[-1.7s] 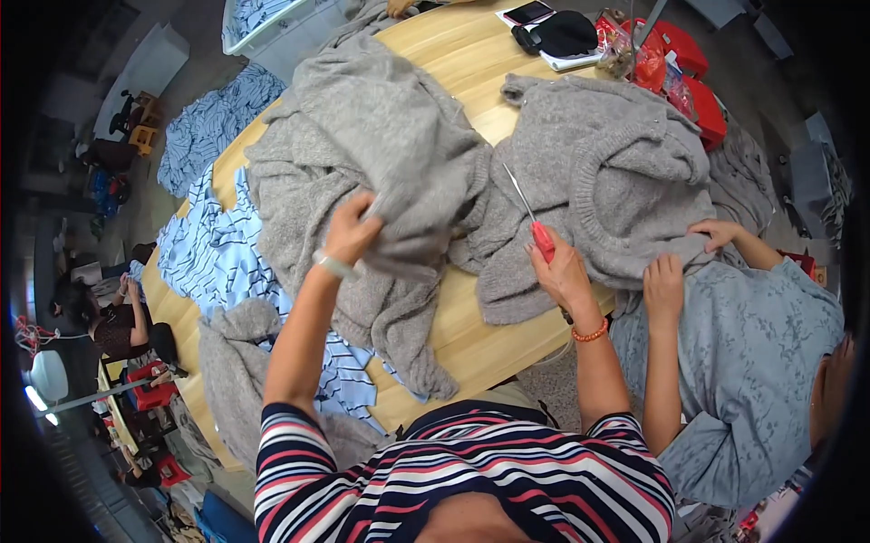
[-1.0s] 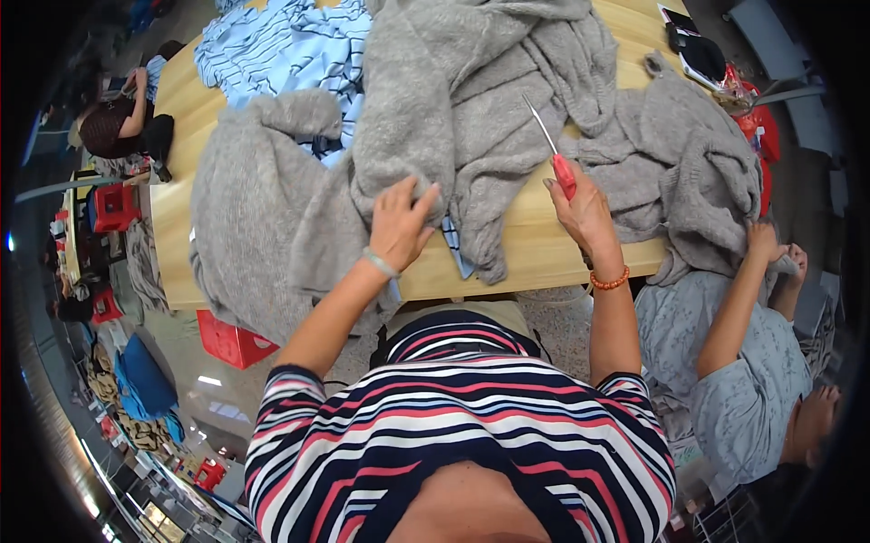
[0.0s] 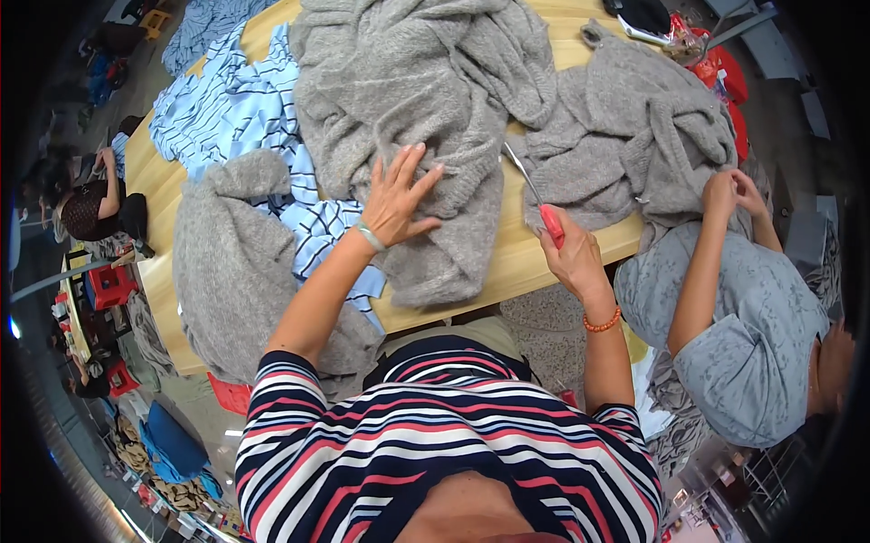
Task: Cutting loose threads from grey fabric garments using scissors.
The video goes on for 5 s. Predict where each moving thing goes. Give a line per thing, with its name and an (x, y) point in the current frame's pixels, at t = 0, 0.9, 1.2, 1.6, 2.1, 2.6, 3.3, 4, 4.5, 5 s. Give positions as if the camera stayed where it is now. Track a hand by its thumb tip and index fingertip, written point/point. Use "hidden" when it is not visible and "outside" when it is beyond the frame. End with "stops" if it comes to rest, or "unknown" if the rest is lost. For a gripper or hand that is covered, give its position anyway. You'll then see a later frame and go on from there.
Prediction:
red-handled thread cutting tool: (548, 216) (544, 216) (553, 221) (522, 248) (538, 254) (509, 271) (524, 264) (369, 176) (330, 73) (425, 126)
grey knit cardigan: (415, 149) (420, 147) (421, 149) (410, 148) (408, 161) (409, 165) (402, 129) (270, 258) (181, 333) (318, 259)
left hand: (430, 213)/(442, 169) (460, 136)/(471, 131) (454, 169)/(448, 144) (454, 182)/(456, 175) (441, 205)/(435, 172) (411, 235)/(423, 221) (457, 165)/(456, 158) (157, 381)/(168, 388) (106, 384)/(105, 384) (164, 230)/(168, 232)
right hand: (545, 232)/(548, 208) (537, 242)/(539, 218) (547, 235)/(551, 213) (526, 262)/(530, 245) (535, 270)/(539, 249) (512, 289)/(513, 268) (531, 276)/(531, 255) (360, 202)/(365, 165) (326, 79)/(310, 23) (452, 153)/(448, 129)

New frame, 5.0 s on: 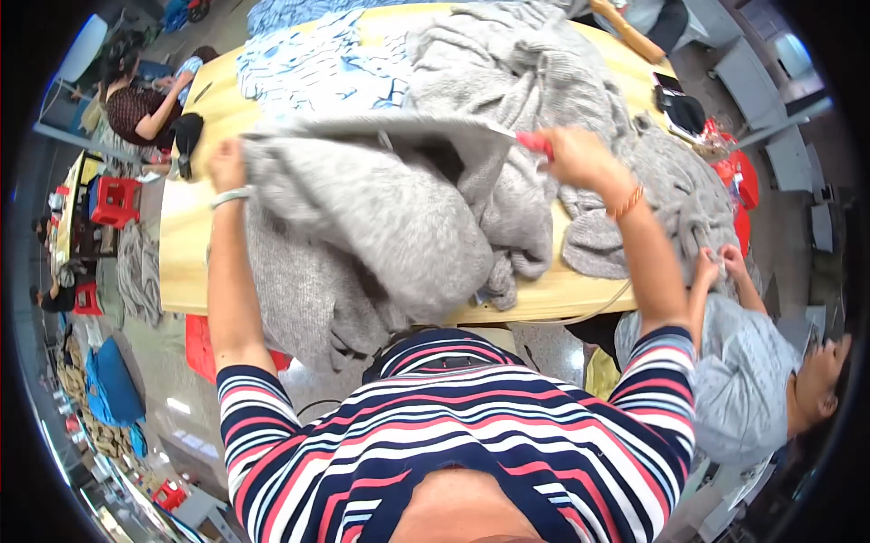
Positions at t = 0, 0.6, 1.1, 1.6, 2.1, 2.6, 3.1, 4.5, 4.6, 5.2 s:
red-handled thread cutting tool: (530, 141) (567, 222) (528, 220) (541, 209) (549, 217) (578, 154) (516, 194) (480, 263) (485, 264) (577, 229)
grey knit cardigan: (394, 217) (442, 206) (447, 207) (461, 199) (456, 203) (453, 206) (451, 180) (465, 199) (466, 197) (481, 187)
left hand: (235, 137)/(236, 141) (418, 134)/(430, 122) (478, 193)/(499, 177) (489, 165)/(496, 164) (478, 172)/(483, 177) (491, 188)/(492, 188) (425, 163)/(443, 123) (400, 189)/(419, 173) (401, 185)/(414, 171) (498, 192)/(504, 167)
right hand: (544, 168)/(545, 150) (564, 244)/(563, 228) (533, 238)/(542, 227) (530, 229)/(525, 229) (535, 234)/(529, 230) (550, 159)/(551, 156) (500, 217)/(527, 193) (488, 277)/(492, 261) (493, 278)/(495, 262) (571, 236)/(576, 222)

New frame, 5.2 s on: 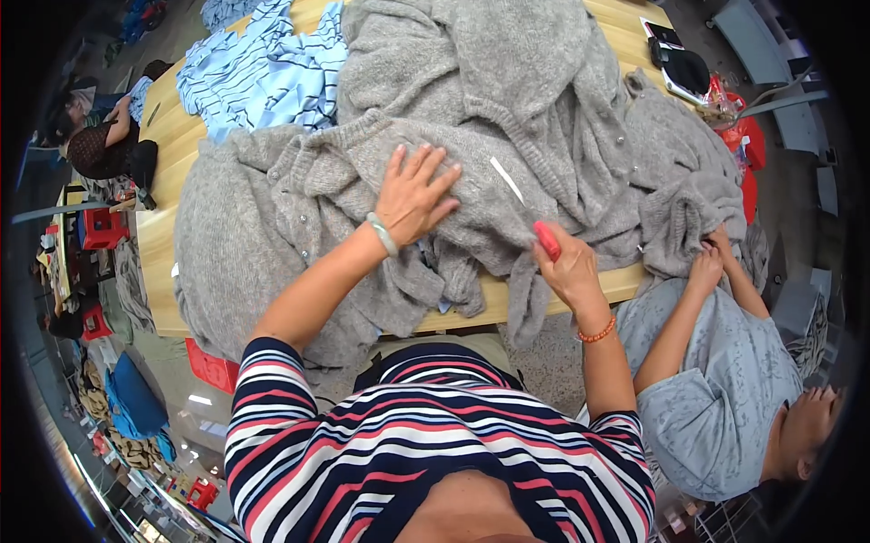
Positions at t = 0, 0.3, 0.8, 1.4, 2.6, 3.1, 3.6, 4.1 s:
red-handled thread cutting tool: (542, 233) (510, 236) (524, 270) (516, 263) (422, 207) (611, 210) (618, 233) (608, 255)
grey knit cardigan: (421, 204) (421, 204) (421, 204) (421, 204) (245, 250) (265, 180) stops
left hand: (447, 195)/(452, 166) (439, 211)/(451, 179) (446, 217)/(458, 185) (452, 215)/(456, 181) (156, 190)/(149, 178) (571, 152)/(594, 130) (572, 168)/(598, 166) (572, 176)/(596, 175)
right hand: (536, 242)/(542, 225) (507, 248)/(518, 241) (522, 280)/(539, 276) (518, 277)/(527, 267) (428, 233)/(432, 217) (605, 220)/(609, 213) (612, 242)/(617, 239) (602, 261)/(608, 262)

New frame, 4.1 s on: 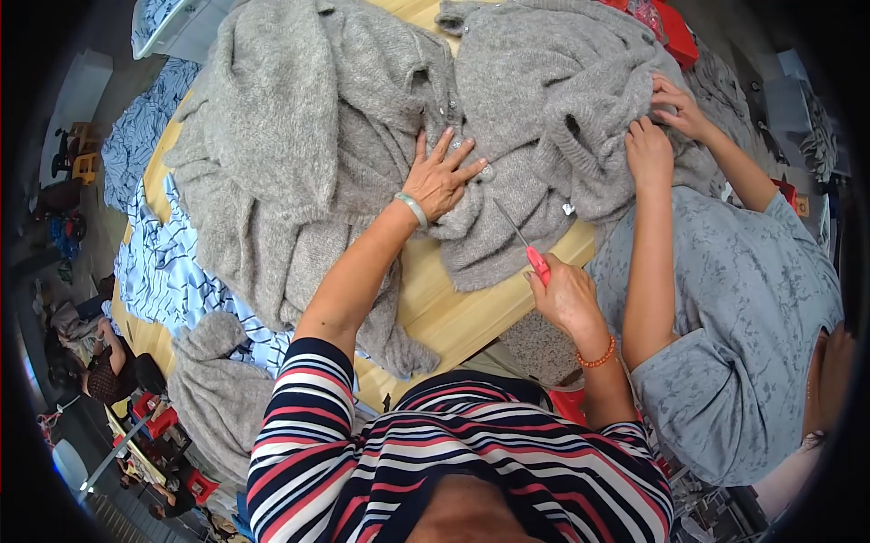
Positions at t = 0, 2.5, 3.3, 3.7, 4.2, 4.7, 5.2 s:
red-handled thread cutting tool: (536, 259) (348, 183) (373, 255) (380, 232) (280, 77) (446, 305) (418, 344)
grey knit cardigan: (313, 115) (295, 210) (271, 164) (298, 191) (322, 223) (339, 219) (336, 222)
left hand: (460, 183)/(484, 163) (210, 381)/(204, 369) (119, 234)/(105, 233) (289, 287)/(284, 264) (347, 324)/(353, 311) (354, 295)/(356, 282) (345, 305)/(345, 289)
right hand: (529, 273)/(541, 264) (365, 182)/(365, 162) (391, 278)/(365, 243) (409, 241)/(377, 214) (303, 96)/(292, 67) (450, 319)/(450, 290) (426, 361)/(421, 340)

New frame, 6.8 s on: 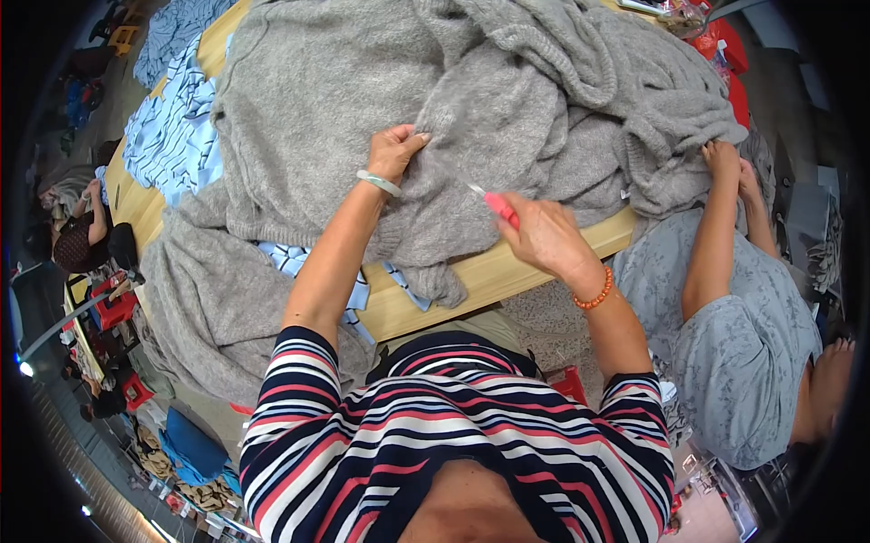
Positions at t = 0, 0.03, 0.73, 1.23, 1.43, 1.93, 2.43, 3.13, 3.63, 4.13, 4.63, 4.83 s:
red-handled thread cutting tool: (496, 204) (488, 215) (484, 285) (484, 273) (478, 273) (323, 177) (245, 395) (503, 163) (588, 155) (505, 250) (449, 305) (449, 316)
grey knit cardigan: (387, 129) (384, 131) (390, 140) (373, 119) (375, 115) (215, 376) (188, 398) (258, 301) (239, 312) stops
grey knit cardigan: hidden hidden hidden hidden hidden outside outside outside outside (415, 122) (441, 138) (443, 142)
left hand: (430, 134)/(430, 134) (429, 134)/(430, 134) (432, 248)/(429, 237) (289, 213)/(280, 210) (271, 207)/(264, 204) (138, 511)/(104, 467) (88, 404)/(89, 396) (217, 217)/(186, 201) (506, 46)/(495, 52) (397, 297)/(398, 289) (385, 237)/(385, 228) (383, 239)/(384, 231)
right hand: (500, 226)/(503, 207) (495, 234)/(498, 215) (489, 297)/(488, 275) (485, 289)/(479, 264) (481, 287)/(474, 263) (340, 194)/(329, 162) (262, 406)/(241, 392) (492, 176)/(492, 153) (575, 162)/(577, 146) (506, 265)/(499, 237) (464, 316)/(465, 299) (460, 328)/(463, 310)

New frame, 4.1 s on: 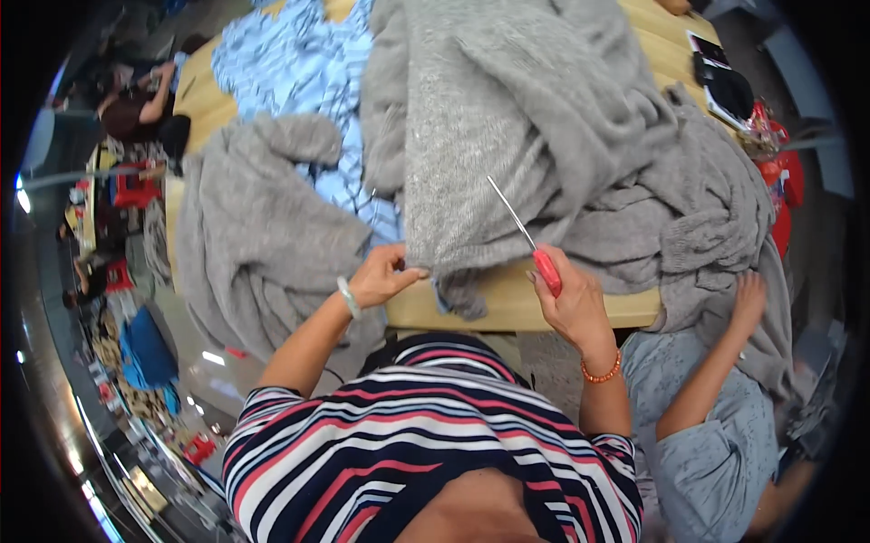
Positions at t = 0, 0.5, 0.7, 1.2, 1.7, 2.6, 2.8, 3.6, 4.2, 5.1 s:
red-handled thread cutting tool: (542, 262) (469, 297) (465, 307) (457, 268) (455, 230) (576, 275) (601, 275) (625, 249) (544, 262) (526, 68)
grey knit cardigan: (496, 129) (510, 154) (511, 158) (510, 158) (508, 150) (486, 118) (488, 93) (475, 68) (484, 106) (469, 97)
left hand: (422, 273)/(425, 266) (430, 217)/(433, 209) (427, 218)/(430, 212) (420, 191)/(421, 195) (412, 153)/(416, 149) (383, 143)/(398, 134) (281, 101)/(285, 90) outside (454, 174)/(459, 163) (417, 173)/(408, 150)
right hand: (539, 276)/(542, 249) (479, 312)/(486, 297) (472, 321)/(480, 306) (463, 282)/(469, 263) (458, 246)/(467, 232) (559, 285)/(571, 271) (589, 284)/(606, 270) (612, 254)/(625, 240) (537, 278)/(547, 248) (519, 94)/(541, 85)

